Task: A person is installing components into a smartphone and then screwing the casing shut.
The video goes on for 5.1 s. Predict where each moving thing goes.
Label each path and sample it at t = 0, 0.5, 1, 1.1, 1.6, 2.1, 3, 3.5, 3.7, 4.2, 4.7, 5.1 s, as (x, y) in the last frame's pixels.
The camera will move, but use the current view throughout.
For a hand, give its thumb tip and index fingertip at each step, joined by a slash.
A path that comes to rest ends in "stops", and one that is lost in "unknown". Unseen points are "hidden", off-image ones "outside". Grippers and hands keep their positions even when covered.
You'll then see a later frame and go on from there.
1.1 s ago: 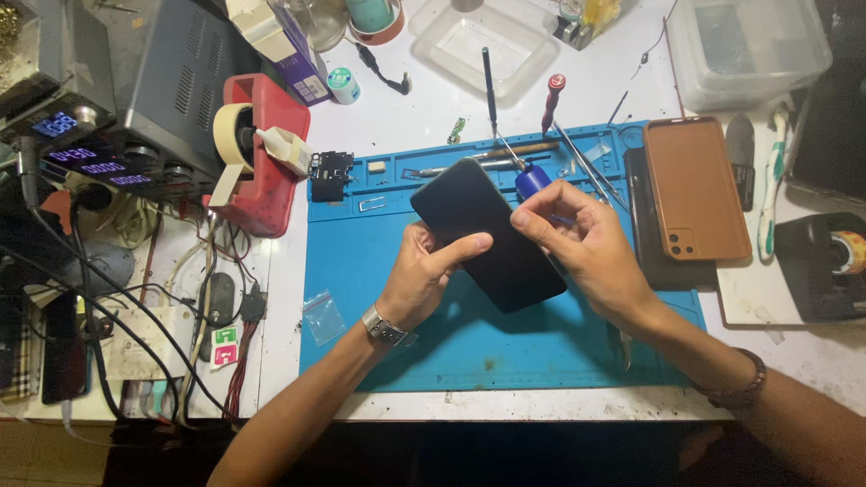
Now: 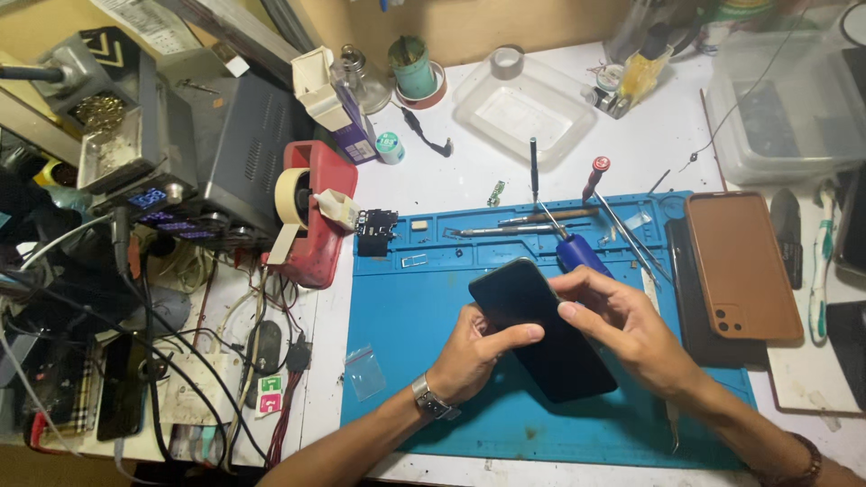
black smartphone: (543, 331) (535, 340) (539, 345) (530, 334) (536, 333) (548, 350) (516, 364) (516, 364) (529, 377) (524, 375) (519, 375) (527, 385)
left hand: (541, 330)/(541, 306) (540, 344)/(537, 313) (541, 339)/(538, 312) (531, 330)/(529, 305) (537, 328)/(533, 305) (558, 346)/(551, 325) (524, 319)/(529, 332) (527, 314)/(531, 329) (544, 330)/(544, 346) (537, 325)/(540, 341) (543, 330)/(541, 346) (554, 340)/(551, 357)
right hand: (559, 306)/(541, 297) (557, 309)/(544, 307) (554, 310)/(549, 309) (550, 325)/(532, 298) (553, 314)/(539, 299) (560, 291)/(564, 319) (566, 316)/(542, 296) (561, 312)/(548, 311) (559, 309)/(561, 320) (571, 314)/(545, 303) (563, 323)/(549, 317) (558, 326)/(560, 330)

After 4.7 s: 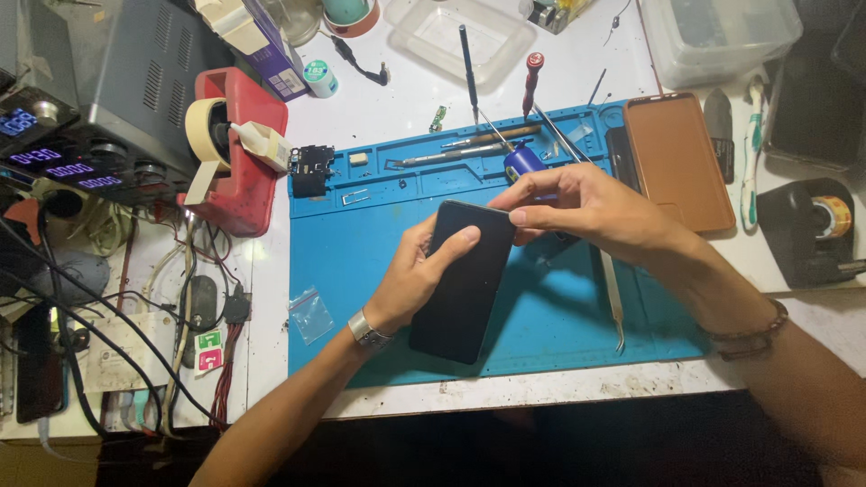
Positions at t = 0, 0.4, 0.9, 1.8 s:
black smartphone: (463, 281) (472, 292) (465, 290) (477, 292)
right hand: (503, 220)/(490, 221) (498, 226)/(503, 234) (506, 226)/(500, 231) (499, 224)/(491, 229)

